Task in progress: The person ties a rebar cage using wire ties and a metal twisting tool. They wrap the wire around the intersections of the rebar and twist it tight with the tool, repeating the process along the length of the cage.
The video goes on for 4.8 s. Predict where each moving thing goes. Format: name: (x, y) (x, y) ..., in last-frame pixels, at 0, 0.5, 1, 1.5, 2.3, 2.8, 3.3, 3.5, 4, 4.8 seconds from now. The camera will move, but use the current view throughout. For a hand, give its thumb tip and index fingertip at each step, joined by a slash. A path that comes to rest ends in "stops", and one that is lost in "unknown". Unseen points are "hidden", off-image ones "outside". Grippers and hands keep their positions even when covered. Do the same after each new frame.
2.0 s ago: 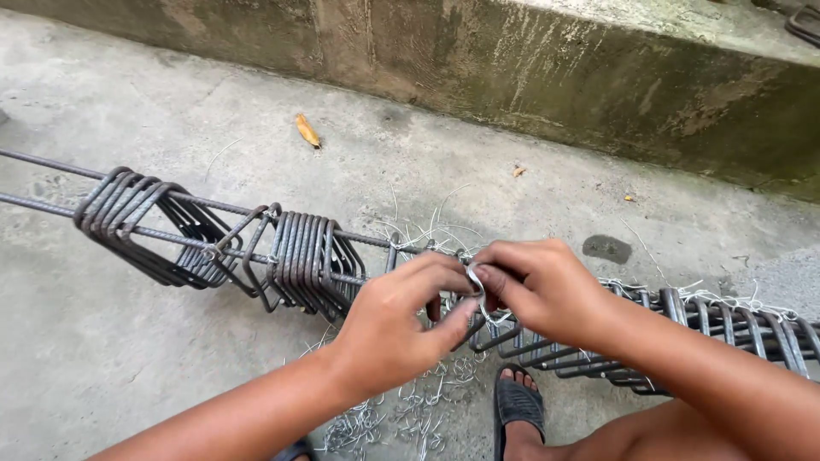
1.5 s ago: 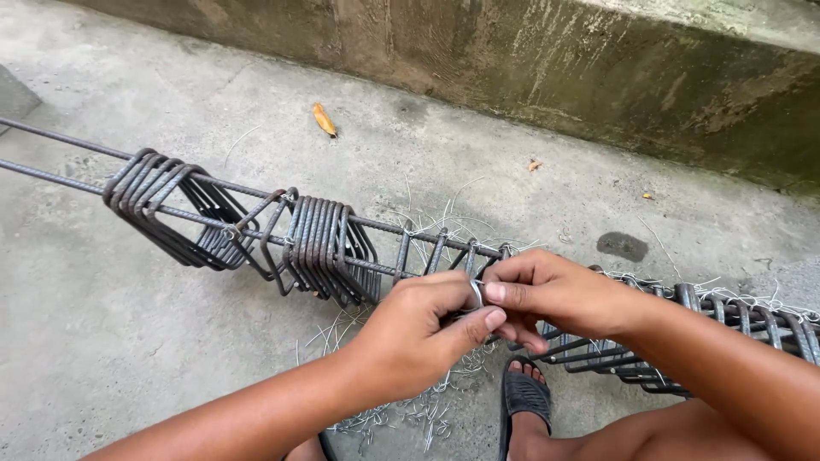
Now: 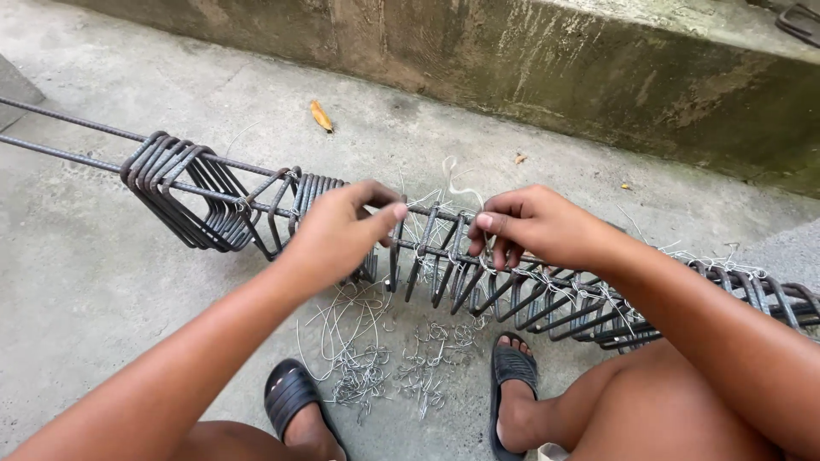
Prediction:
piece of silver tie wire: (471, 195) (451, 203) (447, 205) (445, 206) (472, 174) (463, 177) (460, 177) (450, 181) (425, 191) (434, 206)
left hand: (404, 219)/(406, 203) (454, 230)/(454, 225) (446, 232)/(449, 225) (440, 228)/(443, 226) (450, 233)/(448, 237) (458, 245)/(450, 253) (446, 241)/(444, 238) (444, 212)/(444, 224) (398, 204)/(387, 236) (427, 200)/(419, 179)
right hand: (482, 223)/(479, 250) (464, 243)/(451, 255) (463, 245)/(466, 256) (455, 243)/(463, 254) (471, 209)/(462, 207) (463, 219)/(466, 223) (466, 221)/(467, 218) (464, 219)/(475, 219) (488, 222)/(493, 219) (434, 211)/(427, 234)

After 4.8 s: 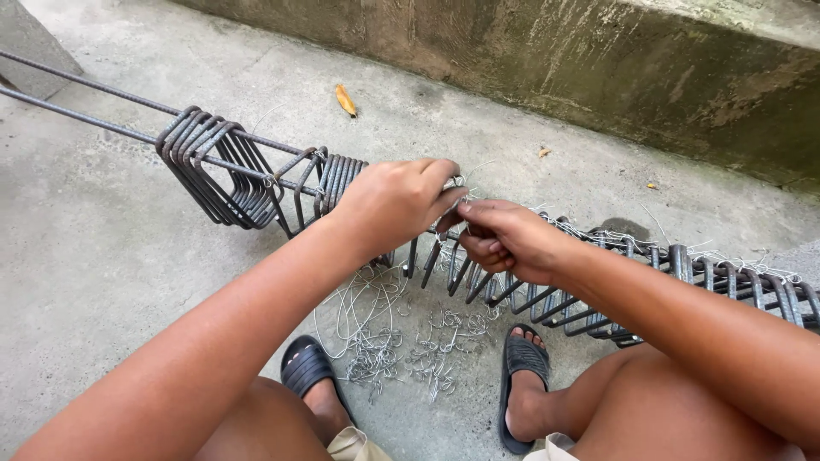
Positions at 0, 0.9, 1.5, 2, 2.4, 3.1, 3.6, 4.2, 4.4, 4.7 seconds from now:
piece of silver tie wire: (463, 195) (530, 146) (535, 203) (530, 127) (496, 193) (491, 195) (516, 141) (507, 165) (493, 151) (486, 159)
left hand: (456, 189)/(449, 166) (519, 142)/(530, 150) (528, 194)/(539, 212) (510, 141)/(522, 144) (491, 181)/(478, 184) (497, 158)/(482, 194) (521, 129)/(497, 169) (507, 116)/(499, 161) (484, 103)/(477, 153) (471, 103)/(473, 155)
right hand: (462, 200)/(453, 223) (554, 161)/(545, 162) (571, 199)/(553, 169) (530, 181)/(511, 180) (497, 201)/(504, 228) (482, 208)/(499, 232) (527, 158)/(541, 158) (514, 171)/(524, 203) (508, 147)/(496, 166) (491, 167)/(474, 171)

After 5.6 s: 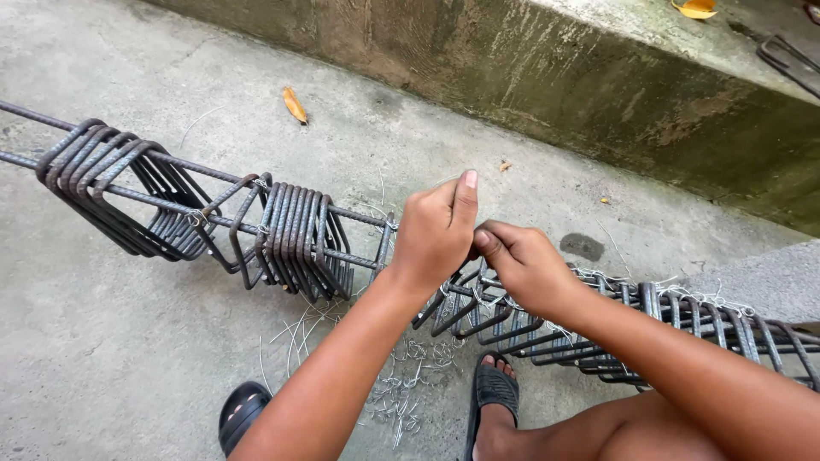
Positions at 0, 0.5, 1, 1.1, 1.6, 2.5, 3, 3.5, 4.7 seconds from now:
piece of silver tie wire: (474, 236) (471, 216) (466, 215) (477, 205) (504, 213) (512, 248) (507, 243) (531, 240) (532, 255)
left hand: (474, 177)/(464, 222) (462, 170)/(470, 212) (448, 194)/(488, 197) (462, 201)/(496, 206) (492, 215)/(504, 241) (505, 252)/(492, 264) (499, 239)/(508, 281) (523, 243)/(524, 288) (534, 262)/(530, 318)
right hand: (473, 233)/(480, 264) (474, 215)/(473, 256) (475, 230)/(463, 260) (482, 218)/(469, 253) (528, 207)/(513, 211) (516, 223)/(541, 263) (520, 236)/(496, 239) (536, 212)/(512, 239) (527, 213)/(522, 259)

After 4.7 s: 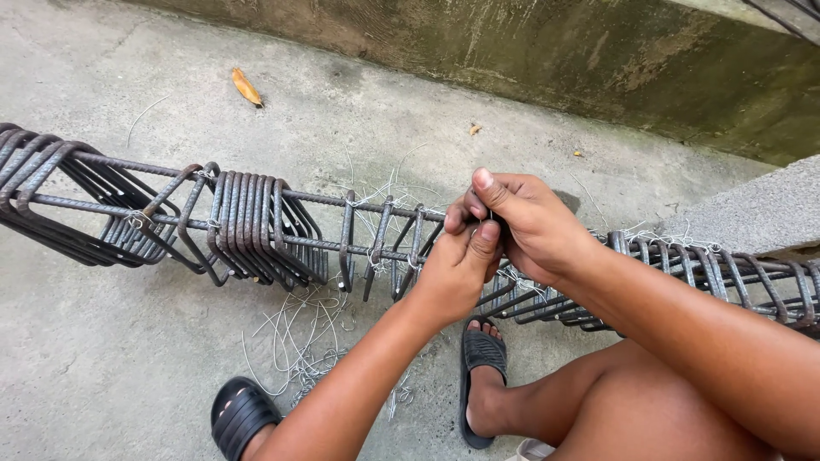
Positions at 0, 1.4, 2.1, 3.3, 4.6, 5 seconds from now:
T-handled metal hook twisting tool: (618, 243) (618, 243) (618, 243) (618, 243) (618, 243) (546, 267)
piece of silver tie wire: (489, 215) (478, 221) (440, 233) (403, 188) (384, 166) (321, 148)
left hand: (494, 222)/(496, 279) (479, 236)/(471, 258) (410, 241)/(404, 251) (384, 174)/(400, 193) (376, 168)/(382, 158) (320, 165)/(320, 162)
right hand: (478, 172)/(479, 221) (486, 217)/(510, 232) (460, 231)/(471, 243) (421, 218)/(421, 212) (563, 176)/(563, 182) (617, 282)/(610, 265)

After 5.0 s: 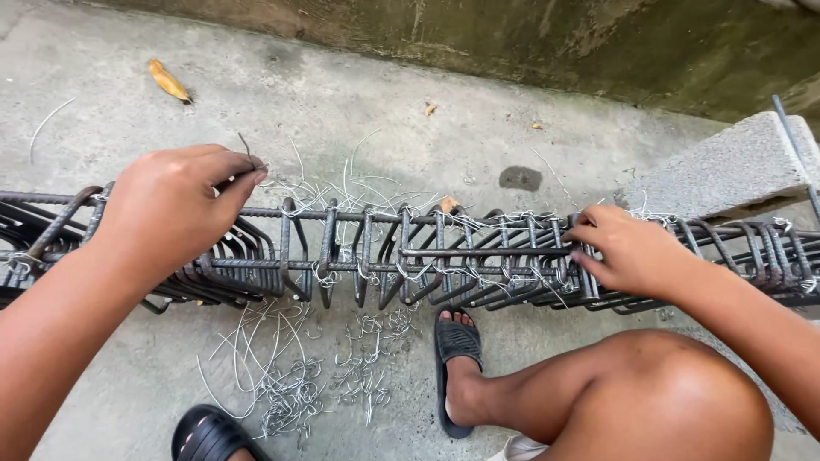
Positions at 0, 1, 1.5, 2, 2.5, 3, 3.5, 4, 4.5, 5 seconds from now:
T-handled metal hook twisting tool: (510, 252) (463, 268) (412, 283) (343, 229) (336, 226) (387, 242) (400, 245) (409, 242) (430, 279) (438, 289)
piece of silver tie wire: (247, 151) (240, 200) (276, 188) (289, 198) (278, 185) (300, 210) (292, 213) (258, 164) (265, 203) (274, 211)
left hand: (249, 171)/(250, 167) (228, 209)/(221, 210) (257, 201)/(254, 204) (271, 206)/(264, 217) (283, 204)/(287, 216) (304, 211)/(311, 226) (294, 217)/(299, 239) (250, 184)/(246, 194) (243, 213)/(252, 215) (264, 228)/(257, 235)
right hand: (582, 256)/(575, 239) (543, 258)/(535, 267) (467, 317)/(497, 335) (391, 291)/(419, 303) (405, 265)/(417, 272) (457, 276)/(485, 286) (469, 282)/(500, 291) (490, 283)/(507, 282) (536, 294)/(530, 283) (527, 313)/(528, 300)

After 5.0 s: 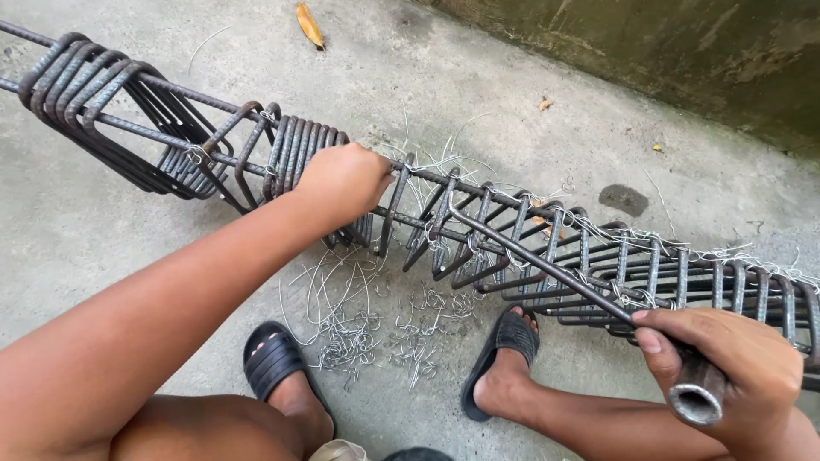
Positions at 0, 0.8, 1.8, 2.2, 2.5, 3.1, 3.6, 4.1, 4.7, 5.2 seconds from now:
T-handled metal hook twisting tool: (570, 278) (516, 289) (523, 262) (523, 279) (528, 282) (484, 300) (455, 306) (426, 316) (499, 260) (507, 242)
piece of silver tie wire: (391, 169) (393, 178) (397, 205) (402, 210) (397, 206) (401, 198) (405, 199) (403, 195) (406, 193) (407, 190)
left hand: (379, 182)/(369, 187) (391, 182)/(383, 181) (395, 231)/(387, 184) (399, 211)/(386, 191) (390, 198)/(386, 194) (393, 200)/(385, 195) (396, 203)/(388, 196) (395, 198)/(384, 193) (399, 196)/(383, 193) (401, 190)/(389, 193)
right hand: (640, 335)/(645, 322) (593, 307)/(581, 308) (606, 277)/(597, 280) (599, 306)/(596, 305) (604, 318)/(597, 313) (541, 339)/(531, 342) (509, 342)/(483, 348) (464, 360)/(415, 374) (577, 308)/(592, 264) (552, 282)/(598, 252)

